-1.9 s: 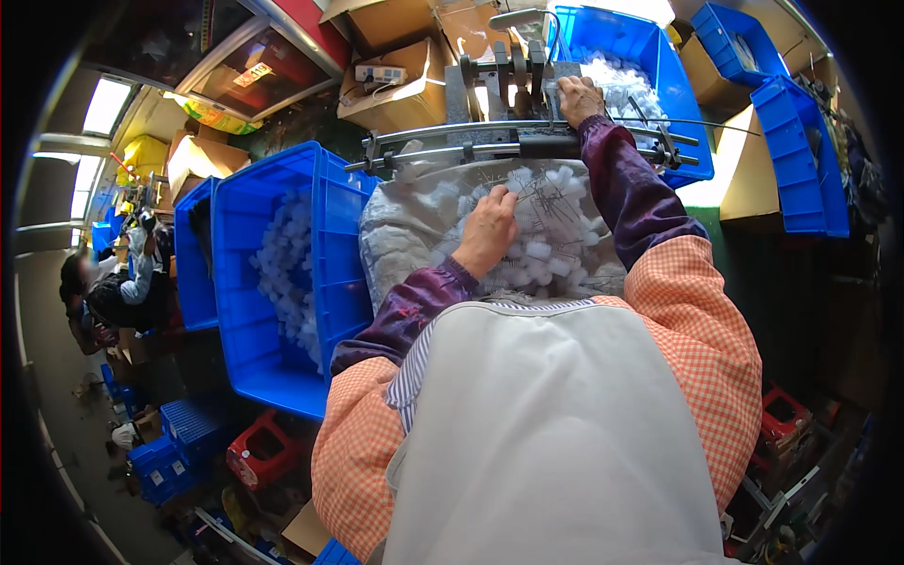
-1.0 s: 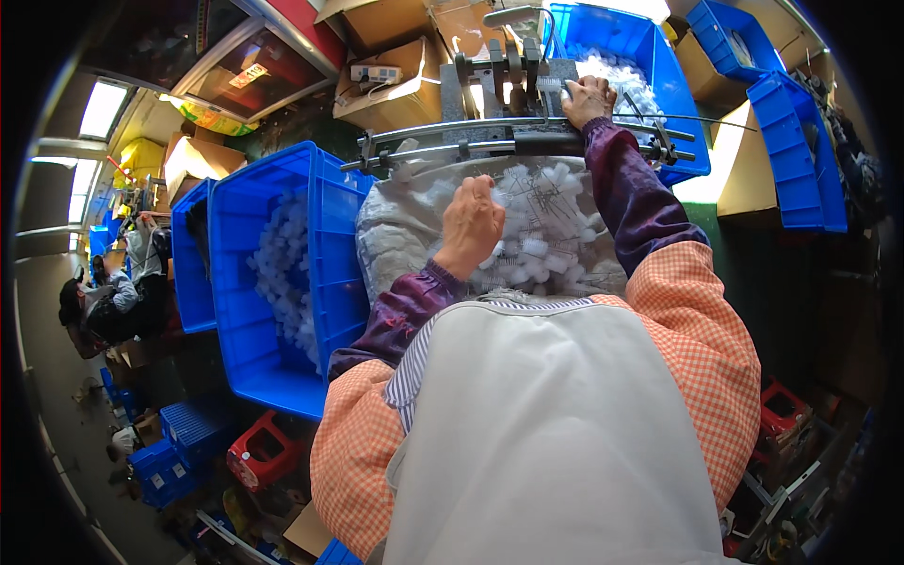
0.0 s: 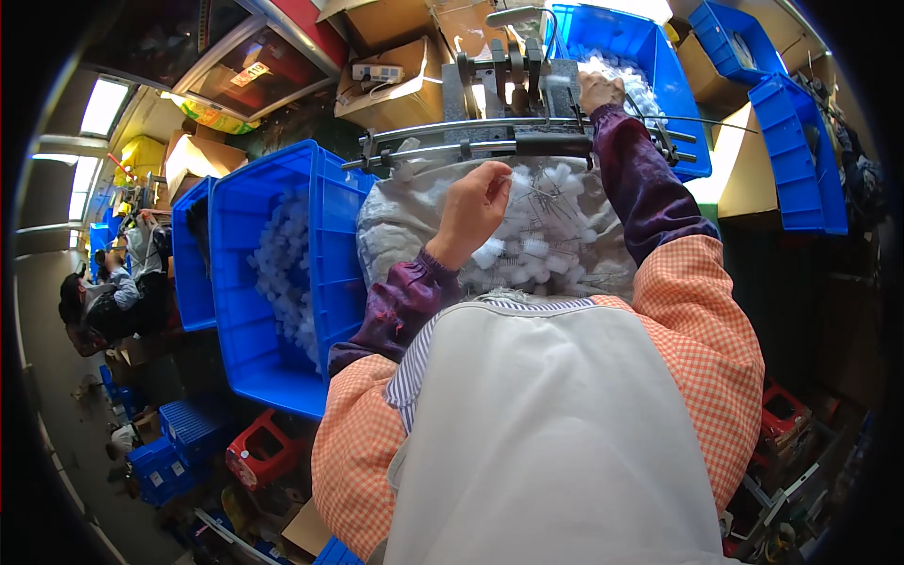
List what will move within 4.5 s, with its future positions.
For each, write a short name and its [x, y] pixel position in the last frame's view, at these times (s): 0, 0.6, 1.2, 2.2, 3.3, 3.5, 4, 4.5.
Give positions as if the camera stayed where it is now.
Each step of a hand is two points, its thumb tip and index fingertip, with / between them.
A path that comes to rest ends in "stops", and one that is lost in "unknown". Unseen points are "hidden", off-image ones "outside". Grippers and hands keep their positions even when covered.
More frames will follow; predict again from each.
small white wire-stem brush: [518, 177] [554, 91] [548, 86] [520, 91] hidden hidden hidden hidden
small white wire-stem brush: hidden hidden hidden [502, 198] [530, 143] [560, 88] stops
left hand: [511, 183]/[510, 172] [513, 225]/[512, 201] [497, 238]/[503, 223] [493, 211]/[497, 201] [529, 181]/[517, 158] [491, 254]/[492, 225] [483, 261]/[484, 241] [468, 260]/[473, 245]
right hand: [590, 87]/[592, 80] [558, 97]/[557, 92] [555, 88]/[556, 82] [534, 94]/[540, 89] [546, 135]/[532, 126] [566, 91]/[564, 83] [560, 86]/[558, 80] [563, 87]/[566, 79]

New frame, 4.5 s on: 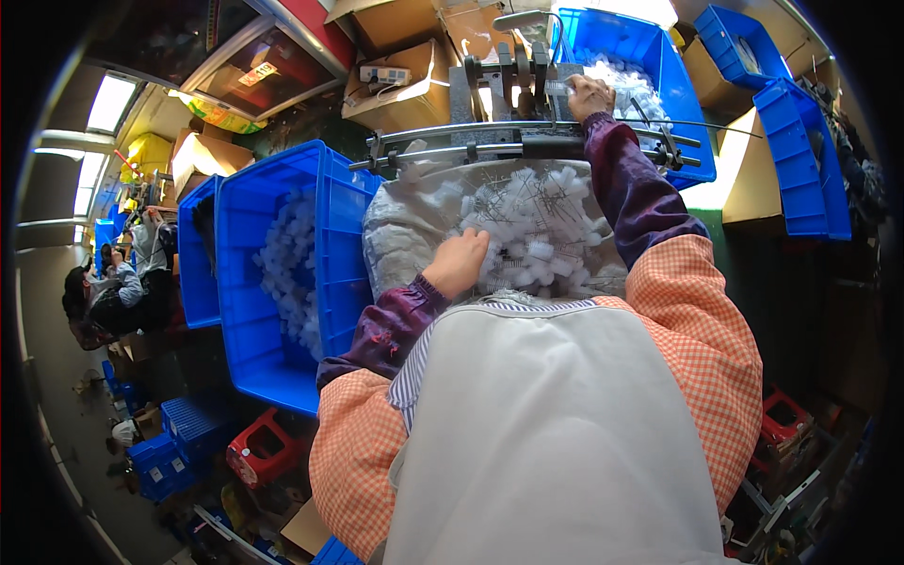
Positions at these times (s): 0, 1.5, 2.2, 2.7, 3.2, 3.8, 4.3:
small white wire-stem brush: hidden [540, 191] [550, 89] [549, 89] [556, 87] [523, 97] [574, 82]
small white wire-stem brush: hidden hidden hidden hidden [544, 250] [534, 226] [538, 204]
left hand: [473, 262]/[477, 247] [531, 193]/[531, 189] [528, 259]/[534, 240] [536, 260]/[543, 243] [528, 251]/[537, 241] [522, 226]/[527, 215] [524, 207]/[528, 195]
right hand: [567, 91]/[569, 83] [577, 137]/[568, 123] [558, 91]/[557, 86] [553, 89]/[555, 85] [562, 92]/[567, 85] [534, 100]/[540, 91] [582, 92]/[581, 85]

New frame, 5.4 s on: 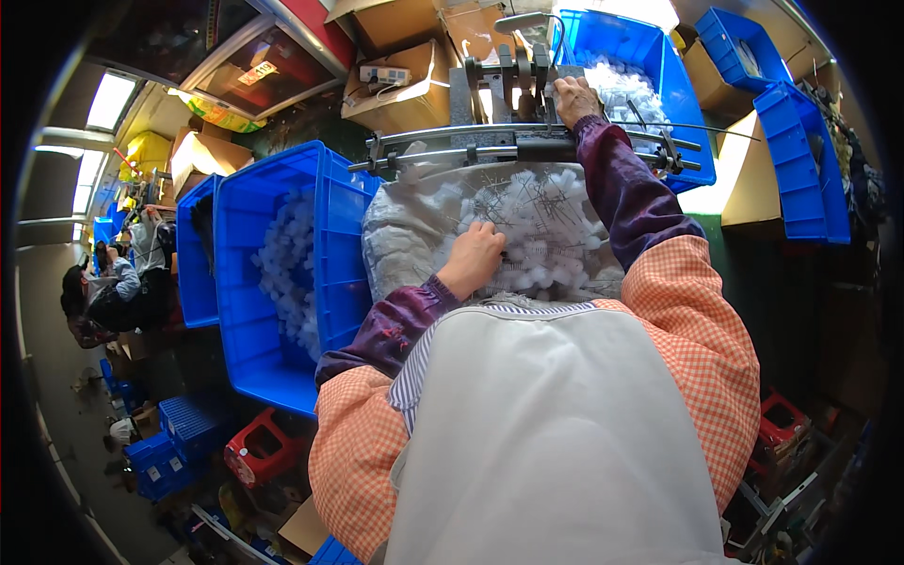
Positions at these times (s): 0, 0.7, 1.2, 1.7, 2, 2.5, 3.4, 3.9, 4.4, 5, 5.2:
small white wire-stem brush: [549, 90] [552, 91] [527, 97] [561, 91] hidden hidden hidden hidden hidden hidden hidden
small white wire-stem brush: hidden hidden hidden [506, 220] [523, 213] [566, 105] [558, 90] [525, 96] [578, 89] hidden hidden
small white wire-stem brush: hidden hidden hidden hidden hidden hidden [468, 207] [470, 203] [473, 208] [539, 171] [565, 99]
left hand: [496, 260]/[495, 248] [488, 258]/[492, 254] [492, 252]/[491, 249] [497, 224]/[491, 222] [513, 213]/[512, 210] [505, 231]/[503, 218] [488, 243]/[489, 241] [470, 233]/[477, 229] [467, 219]/[470, 214] [538, 187]/[534, 166] [522, 234]/[523, 208]
right hand: [557, 92]/[557, 89] [561, 93]/[562, 85] [538, 101]/[546, 95] [573, 99]/[577, 92] [621, 90]/[630, 73] [560, 112]/[558, 103] [568, 99]/[574, 88] [535, 102]/[543, 94] [579, 99]/[580, 92] [548, 169]/[536, 165] [567, 105]/[566, 98]

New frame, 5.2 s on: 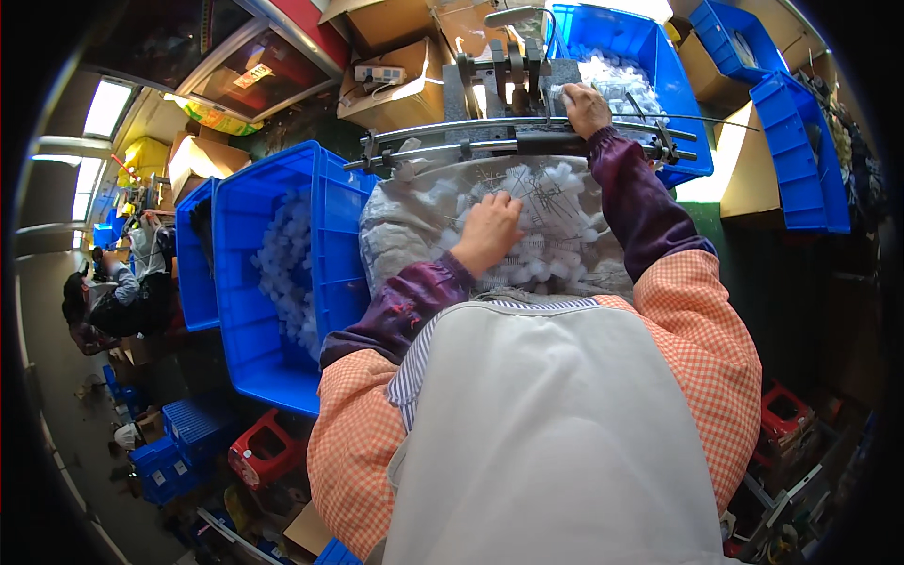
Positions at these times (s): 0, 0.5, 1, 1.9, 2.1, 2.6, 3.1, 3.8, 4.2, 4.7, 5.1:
small white wire-stem brush: [557, 93] [544, 84] [551, 85] [548, 85] [580, 68] hidden hidden hidden hidden hidden hidden
small white wire-stem brush: hidden hidden hidden [504, 188] [513, 187] [538, 143] [544, 85] [543, 83] [550, 85] [516, 92] [547, 86]
small white wire-stem brush: hidden hidden hidden hidden hidden hidden hidden [502, 196] [501, 200] [496, 189] [492, 178]
left hand: [517, 229]/[517, 203] [498, 224]/[501, 220] [500, 213]/[512, 188] [511, 197]/[509, 182] [520, 194]/[515, 180] [529, 180]/[517, 153] [497, 218]/[503, 199] [499, 207]/[498, 195] [495, 208]/[493, 197] [489, 201]/[484, 188] [486, 189]/[481, 178]
right hand: [559, 99]/[557, 92] [552, 87]/[552, 81] [563, 91]/[568, 84] [562, 95]/[565, 90] [584, 87]/[581, 80] [541, 141]/[530, 133] [549, 88]/[552, 82] [546, 85]/[548, 81] [559, 89]/[564, 82] [530, 97]/[536, 90] [563, 95]/[565, 89]

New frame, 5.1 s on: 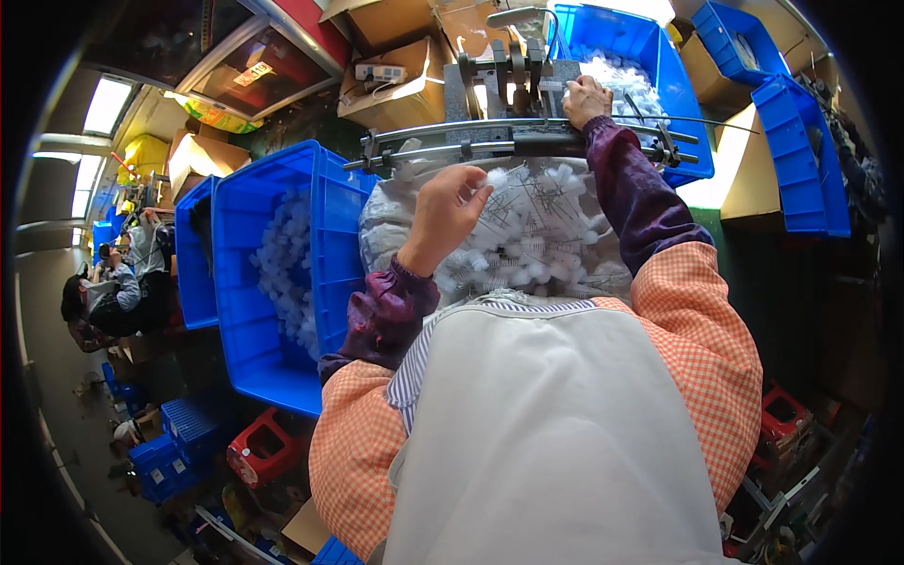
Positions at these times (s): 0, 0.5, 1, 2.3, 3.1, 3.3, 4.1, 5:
small white wire-stem brush: [496, 178] [544, 158] [556, 86] [529, 91] [600, 71] hidden hidden hidden
small white wire-stem brush: hidden hidden hidden hidden [540, 193] [552, 175] [551, 86] [521, 93]
left hand: [489, 189]/[485, 178] [536, 167]/[533, 158] [535, 245]/[541, 230] [539, 242]/[544, 234] [532, 195]/[533, 185] [542, 179]/[542, 169] [574, 222]/[581, 207] [567, 215]/[572, 210]
right hand: [568, 96]/[571, 90] [585, 120]/[577, 103] [561, 90]/[564, 82] [540, 96]/[547, 89] [606, 82]/[610, 76] [597, 106]/[600, 92] [555, 88]/[554, 82] [535, 95]/[541, 89]

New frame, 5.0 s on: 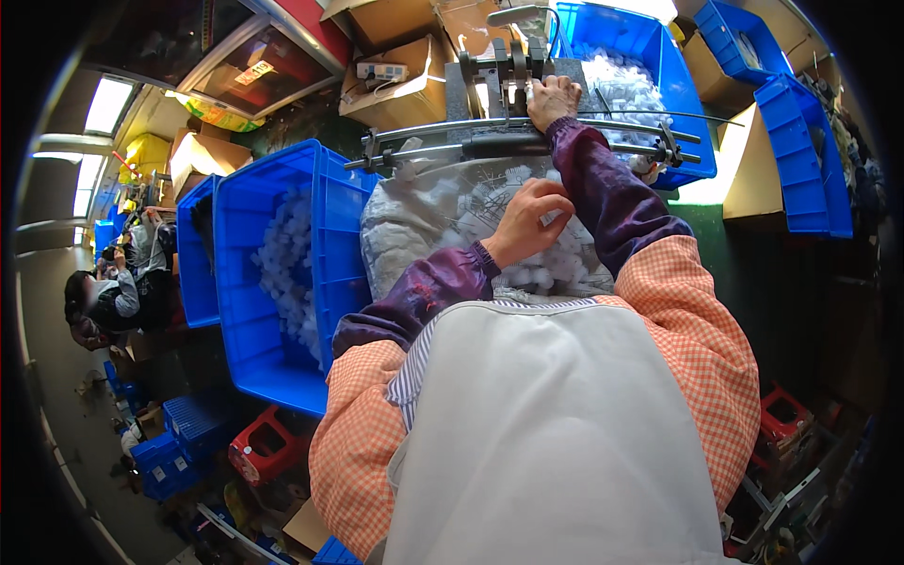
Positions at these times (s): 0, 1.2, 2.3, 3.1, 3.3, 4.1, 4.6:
small white wire-stem brush: [552, 215] [568, 90] [541, 89] [602, 69] hidden hidden hidden
small white wire-stem brush: hidden hidden hidden [556, 161] [568, 151] [550, 84] [550, 84]
left hand: [566, 215]/[571, 211] [578, 205]/[579, 180] [573, 218]/[580, 210] [544, 164]/[545, 155] [554, 157]/[553, 146] [553, 215]/[553, 208] [557, 205]/[555, 202]
right hand: [534, 94]/[540, 88] [571, 96]/[570, 90] [549, 97]/[556, 89] [616, 76]/[621, 66] [594, 113]/[584, 100] [556, 86]/[557, 81] [552, 84]/[552, 79]

